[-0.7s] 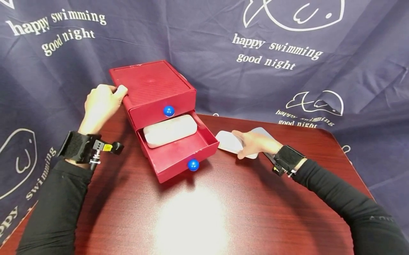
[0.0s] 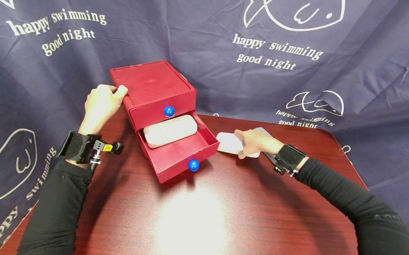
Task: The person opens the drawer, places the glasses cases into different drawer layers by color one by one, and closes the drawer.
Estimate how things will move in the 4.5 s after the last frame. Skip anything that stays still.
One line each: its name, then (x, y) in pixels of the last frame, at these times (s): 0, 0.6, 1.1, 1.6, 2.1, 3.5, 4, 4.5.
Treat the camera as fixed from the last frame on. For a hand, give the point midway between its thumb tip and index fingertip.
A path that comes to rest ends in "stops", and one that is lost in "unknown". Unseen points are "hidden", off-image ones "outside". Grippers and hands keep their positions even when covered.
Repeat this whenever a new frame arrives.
white glasses case: (236, 145) (236, 144) (238, 132) (234, 117) (206, 125) (193, 140) (191, 140) (189, 140)
right hand: (238, 149) (240, 150) (242, 137) (234, 120) (210, 128) (192, 138) (193, 141) (188, 139)

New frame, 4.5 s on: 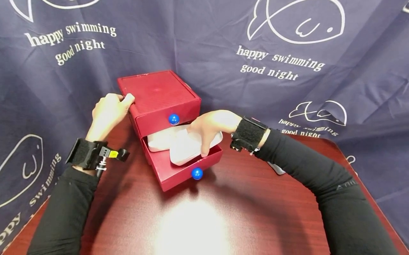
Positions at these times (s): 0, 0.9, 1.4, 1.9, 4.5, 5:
white glasses case: (194, 147) (184, 149) (185, 148) (186, 149) hidden hidden
right hand: (193, 146) (180, 149) (183, 147) (189, 148) unknown

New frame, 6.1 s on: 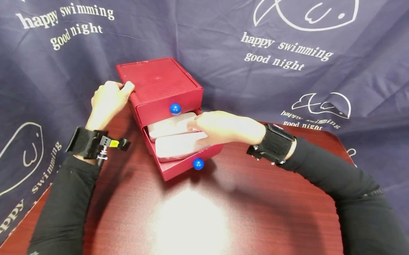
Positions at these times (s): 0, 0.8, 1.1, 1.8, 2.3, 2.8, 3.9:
right hand: (192, 140) (197, 158) (196, 167) (194, 170) (191, 171) (189, 169) (181, 158)

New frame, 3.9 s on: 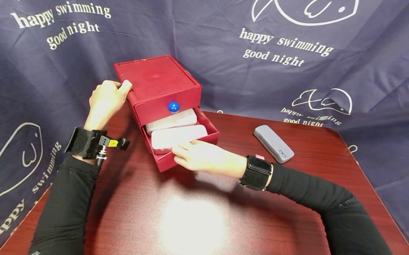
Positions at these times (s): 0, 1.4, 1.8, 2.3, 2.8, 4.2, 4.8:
red drawer with blue knob: (180, 142) (175, 132) (174, 128) (172, 125) stops
right hand: (180, 157) (169, 139) (169, 136) (166, 133) (167, 133) (175, 145) (175, 149)

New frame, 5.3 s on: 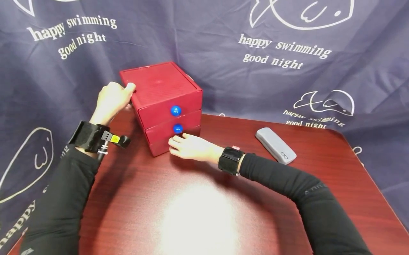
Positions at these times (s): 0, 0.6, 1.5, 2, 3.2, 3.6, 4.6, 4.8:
red drawer with blue knob: (174, 143) (174, 143) (174, 143) (176, 144) (180, 150) (181, 152) (185, 157) (185, 157)
right hand: (173, 151) (169, 148) (167, 151) (169, 156) (181, 168) (183, 172) (193, 183) (193, 183)

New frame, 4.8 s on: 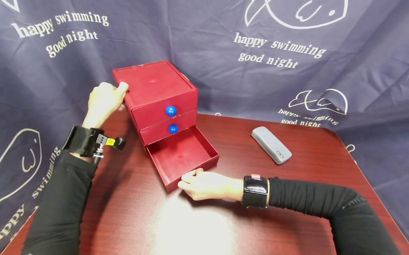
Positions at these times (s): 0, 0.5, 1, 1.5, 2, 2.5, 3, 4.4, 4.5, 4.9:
right hand: (189, 184) (188, 187) (197, 185) (218, 161) (237, 137) (255, 128) (265, 139) (270, 149) stops

